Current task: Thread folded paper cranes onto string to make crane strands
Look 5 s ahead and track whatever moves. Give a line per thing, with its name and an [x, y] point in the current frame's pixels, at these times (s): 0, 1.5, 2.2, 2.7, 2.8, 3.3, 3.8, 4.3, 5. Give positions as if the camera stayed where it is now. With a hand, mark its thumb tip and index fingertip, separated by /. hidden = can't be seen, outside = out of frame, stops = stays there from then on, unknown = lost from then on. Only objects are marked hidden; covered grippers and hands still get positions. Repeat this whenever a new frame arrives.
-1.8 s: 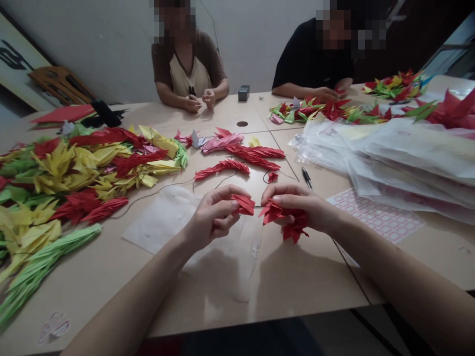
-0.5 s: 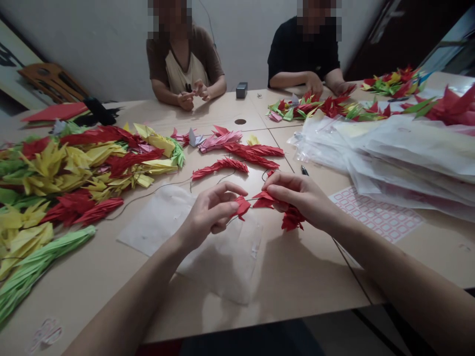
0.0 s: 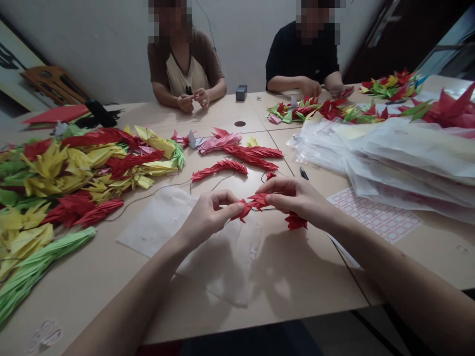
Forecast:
right hand: [261, 199]/[257, 200] [254, 201]/[255, 202] [263, 206]/[250, 204] [261, 200]/[258, 200] [261, 204]/[254, 198] [261, 198]/[261, 188] [261, 197]/[261, 190] [259, 198]/[262, 192] [256, 199]/[259, 196]

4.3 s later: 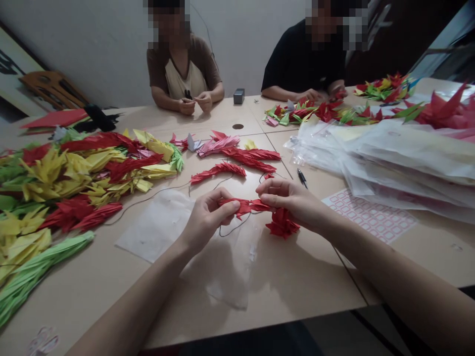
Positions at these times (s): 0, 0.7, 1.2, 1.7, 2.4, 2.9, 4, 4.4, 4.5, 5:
red paper crane strand on string: [263, 208] [263, 210] [260, 211] [260, 206] [257, 200] [253, 198] [250, 205] [250, 203] [250, 203] [253, 197]
left hand: [241, 201]/[232, 209] [248, 201]/[242, 212] [246, 200]/[240, 208] [239, 195]/[234, 202] [233, 195]/[226, 204] [234, 197]/[227, 205] [249, 203]/[248, 207] [238, 195]/[235, 200] [238, 195]/[235, 200] [233, 192]/[227, 196]
right hand: [257, 199]/[259, 194] [254, 200]/[256, 197] [255, 191]/[251, 201] [257, 189]/[253, 208] [255, 200]/[254, 198] [255, 210]/[261, 199] [250, 213]/[249, 206] [258, 208]/[247, 200] [255, 212]/[246, 202] [258, 201]/[259, 203]

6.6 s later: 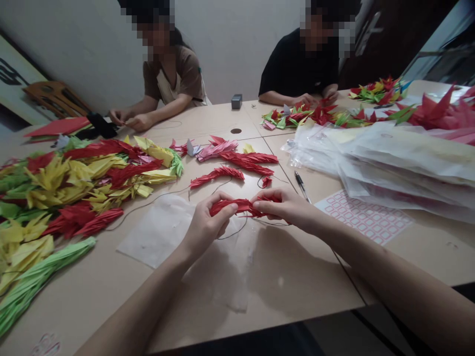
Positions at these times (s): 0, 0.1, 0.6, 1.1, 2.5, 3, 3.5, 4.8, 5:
red paper crane strand on string: [246, 207] [247, 207] [247, 206] [248, 207] [249, 205] [249, 204] [250, 208] [250, 198] [248, 198]
left hand: [239, 204]/[232, 208] [238, 203]/[232, 209] [239, 204]/[232, 211] [242, 206]/[235, 213] [243, 204]/[235, 213] [243, 204]/[235, 211] [248, 206]/[248, 211] [239, 203]/[242, 217] [234, 202]/[234, 215]
right hand: [250, 205]/[251, 213] [250, 205]/[252, 208] [253, 206]/[254, 208] [254, 205]/[254, 208] [253, 199]/[254, 202] [249, 196]/[254, 199] [250, 205]/[256, 203] [258, 190]/[257, 194] [258, 194]/[259, 195]

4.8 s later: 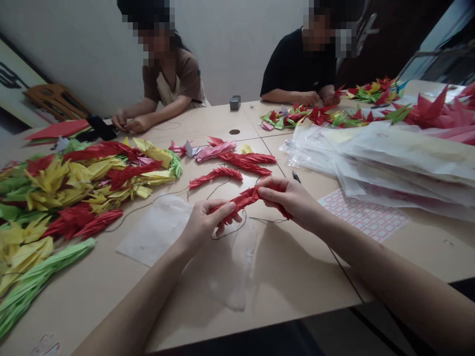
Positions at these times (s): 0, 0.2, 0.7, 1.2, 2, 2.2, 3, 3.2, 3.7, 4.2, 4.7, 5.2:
red paper crane strand on string: [248, 198] [246, 198] [243, 198] [242, 201] [244, 202] [245, 202] [248, 206] stops
left hand: [237, 203]/[240, 216] [232, 201]/[232, 215] [230, 202]/[228, 216] [230, 201]/[230, 218] [236, 205]/[237, 218] [238, 205]/[239, 215] [239, 211]/[239, 220] [239, 210]/[241, 219] [242, 208]/[247, 199] [247, 210]/[250, 208] stops
right hand: [255, 190]/[254, 194] [255, 193]/[257, 195] [258, 194]/[258, 201] [256, 200]/[255, 207] [254, 200]/[252, 195] [253, 200]/[252, 194] [253, 201]/[253, 198] [253, 200]/[252, 197] [249, 200]/[254, 197] [248, 205]/[255, 202] [250, 211]/[249, 194] [248, 208]/[245, 199]

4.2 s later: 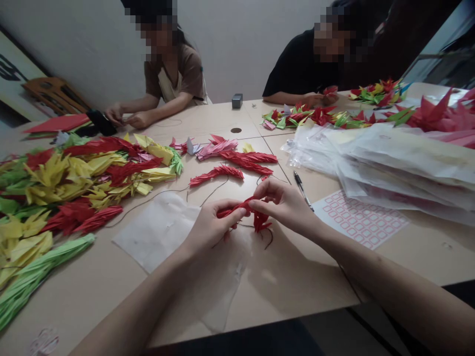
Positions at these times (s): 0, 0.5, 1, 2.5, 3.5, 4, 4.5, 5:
red paper crane strand on string: [249, 207] [249, 203] [248, 204] [250, 193] [251, 194] [250, 196] [250, 199] [247, 205]
left hand: [248, 208]/[251, 206] [245, 207]/[247, 210] [245, 206]/[248, 207] [230, 199]/[238, 185] [236, 200]/[240, 189] [239, 199]/[239, 193] [240, 200]/[240, 197] [244, 205]/[244, 202]
right hand: [249, 203]/[256, 201] [252, 210]/[250, 193] [250, 206]/[247, 198] [257, 189]/[261, 191] [257, 189]/[260, 191] [256, 192]/[257, 194] [253, 195]/[255, 197] [249, 203]/[254, 204]

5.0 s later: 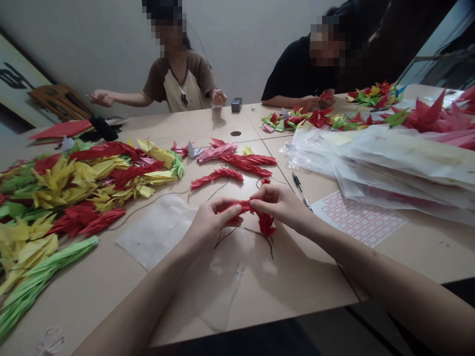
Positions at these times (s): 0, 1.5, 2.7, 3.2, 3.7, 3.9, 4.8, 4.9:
left hand: [244, 206]/[244, 204] [233, 197]/[238, 198] [233, 200]/[228, 204] [239, 205]/[235, 212] [242, 205]/[244, 207] [248, 215]/[249, 226] [245, 205]/[250, 220] [244, 204]/[250, 220]
right hand: [249, 204]/[253, 205] [250, 206]/[245, 208] [253, 201]/[256, 201] [248, 209]/[249, 203] [249, 211]/[248, 204] [250, 217]/[248, 209] [252, 210]/[246, 204] [253, 211]/[247, 202]

